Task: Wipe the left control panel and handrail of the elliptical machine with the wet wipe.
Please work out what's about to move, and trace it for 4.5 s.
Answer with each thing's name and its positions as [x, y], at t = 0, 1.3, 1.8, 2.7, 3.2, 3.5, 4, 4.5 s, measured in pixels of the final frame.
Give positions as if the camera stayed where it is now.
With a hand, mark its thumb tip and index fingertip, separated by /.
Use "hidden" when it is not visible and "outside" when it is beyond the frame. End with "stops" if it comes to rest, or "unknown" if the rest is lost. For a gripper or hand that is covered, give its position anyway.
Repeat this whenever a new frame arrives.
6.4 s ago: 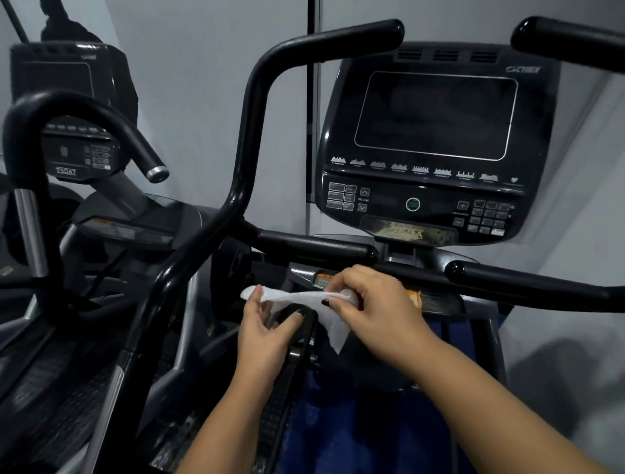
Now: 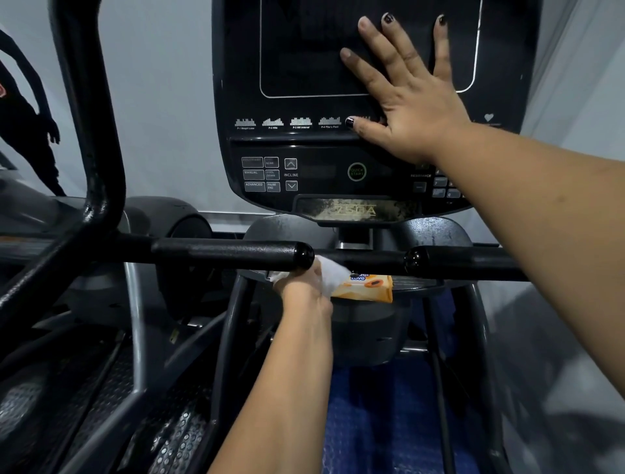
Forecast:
white wet wipe: [329, 274] hidden hidden [237, 230] [173, 235] [161, 276] [152, 220] [153, 263]

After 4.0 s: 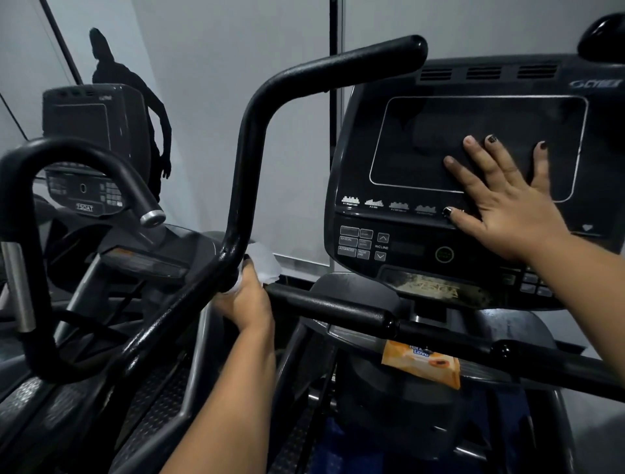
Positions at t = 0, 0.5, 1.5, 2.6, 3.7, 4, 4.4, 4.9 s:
white wet wipe: [259, 264] [253, 301] [310, 348] [359, 408] [367, 77] [358, 84] [385, 71] [416, 68]
left hand: [244, 254]/[229, 264] [246, 310]/[248, 310] [310, 307]/[299, 309] [361, 414]/[379, 318] [369, 53]/[368, 6] [371, 45]/[394, 5] [392, 80]/[386, 60] [409, 64]/[400, 55]
right hand: [451, 207]/[455, 155] [453, 203]/[455, 155] [322, 302]/[320, 290] [399, 230]/[389, 230] [440, 209]/[442, 165] stops

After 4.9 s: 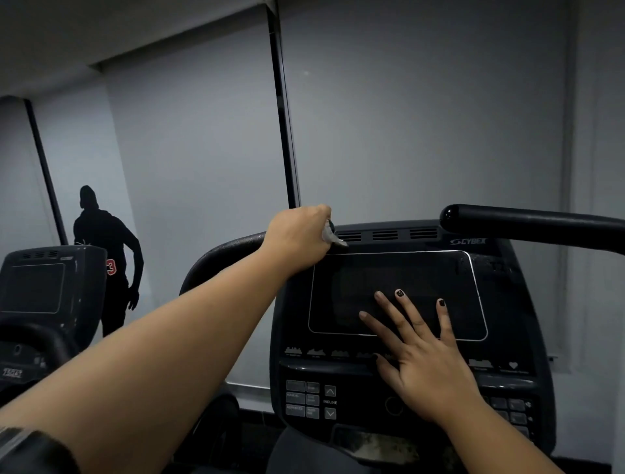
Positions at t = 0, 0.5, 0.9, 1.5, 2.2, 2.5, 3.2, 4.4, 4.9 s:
white wet wipe: [331, 236] [244, 254] [332, 236] [215, 266] [205, 292] [267, 255] [221, 261] [195, 320] [214, 285]
left hand: [324, 233]/[317, 227] [247, 253]/[236, 254] [330, 228]/[323, 221] [222, 270]/[211, 274] [218, 287]/[197, 287] [263, 249]/[259, 238] [224, 272]/[218, 271] [208, 327]/[202, 325] [230, 277]/[221, 274]
right hand: [377, 354]/[371, 311] [379, 354]/[373, 311] [378, 354]/[371, 310] [380, 354]/[371, 309] [338, 343]/[348, 289] stops

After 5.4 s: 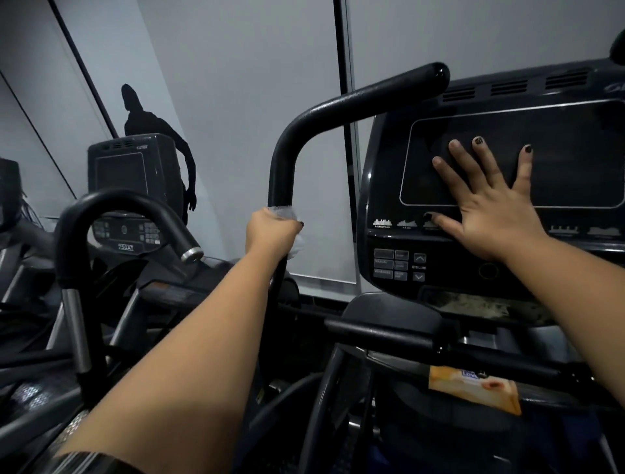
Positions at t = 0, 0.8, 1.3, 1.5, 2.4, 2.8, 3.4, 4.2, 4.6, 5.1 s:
white wet wipe: [285, 216] [282, 305] [292, 228] [286, 242] [286, 306] [290, 287] [275, 318] [284, 289] [248, 341] [285, 282]
left hand: [296, 226]/[289, 225] [262, 310]/[248, 295] [304, 227]/[280, 235] [310, 243]/[284, 251] [266, 310]/[255, 289] [297, 287]/[272, 282] [276, 307]/[246, 305] [274, 284]/[259, 281] [238, 328]/[216, 332] [267, 293]/[267, 273]
right hand: [431, 209]/[444, 155] [380, 280]/[387, 261] [367, 283]/[392, 253] [367, 283]/[392, 253] [357, 294]/[387, 256] [357, 291]/[388, 254] [360, 292]/[389, 263] [363, 289]/[395, 261] [361, 300]/[388, 270] [361, 297]/[389, 266]

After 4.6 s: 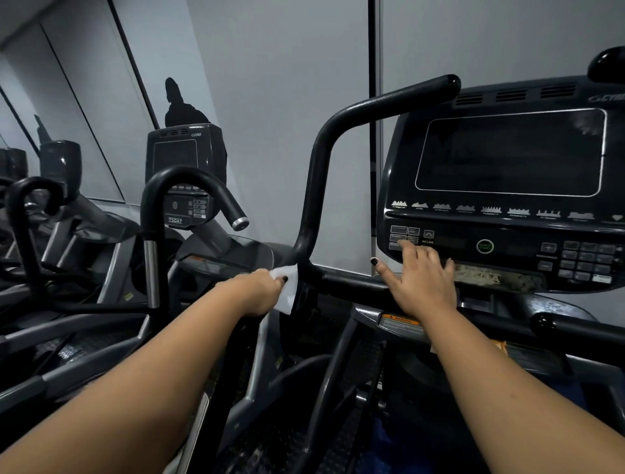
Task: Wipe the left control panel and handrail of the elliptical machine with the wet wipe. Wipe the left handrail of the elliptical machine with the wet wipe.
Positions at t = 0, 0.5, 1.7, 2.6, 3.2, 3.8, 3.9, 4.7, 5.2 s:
white wet wipe: [286, 287] [316, 247] hidden hidden [291, 293] [260, 334] [255, 345] [264, 319] [241, 347]
left hand: [281, 273]/[260, 280] [301, 253]/[301, 240] [293, 278]/[287, 260] [257, 315]/[253, 295] [295, 291]/[296, 298] [264, 342]/[265, 347] [258, 347]/[258, 347] [277, 315]/[267, 331] [233, 346]/[234, 349]
right hand: [378, 258]/[401, 241] [378, 257]/[402, 238] [355, 390]/[354, 366] [336, 400]/[330, 378] [337, 414]/[333, 393] [314, 429]/[307, 410] [309, 429]/[302, 411] outside/[280, 463] outside

